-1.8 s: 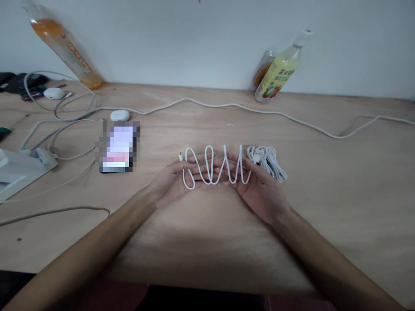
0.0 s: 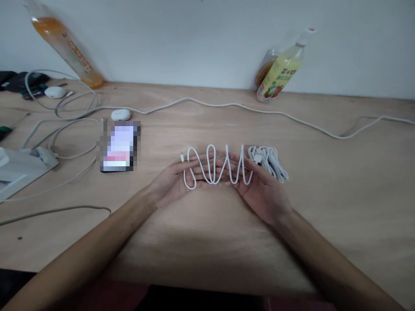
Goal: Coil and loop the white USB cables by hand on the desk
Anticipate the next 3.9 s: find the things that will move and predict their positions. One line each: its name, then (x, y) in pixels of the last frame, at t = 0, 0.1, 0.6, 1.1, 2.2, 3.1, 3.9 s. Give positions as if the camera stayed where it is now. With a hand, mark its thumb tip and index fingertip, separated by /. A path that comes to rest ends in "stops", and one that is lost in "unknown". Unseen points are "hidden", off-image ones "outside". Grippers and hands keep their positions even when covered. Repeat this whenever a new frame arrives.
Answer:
left hand: (201, 161)/(218, 154) (201, 160)/(218, 154) (202, 160)/(218, 155) (201, 159)/(218, 156) (211, 172)/(221, 162) (216, 179)/(225, 163) (213, 171)/(223, 163)
right hand: (240, 156)/(226, 155) (240, 156)/(225, 155) (240, 156)/(226, 156) (240, 156)/(225, 155) (240, 158)/(224, 156) (236, 162)/(221, 165) (240, 158)/(222, 156)

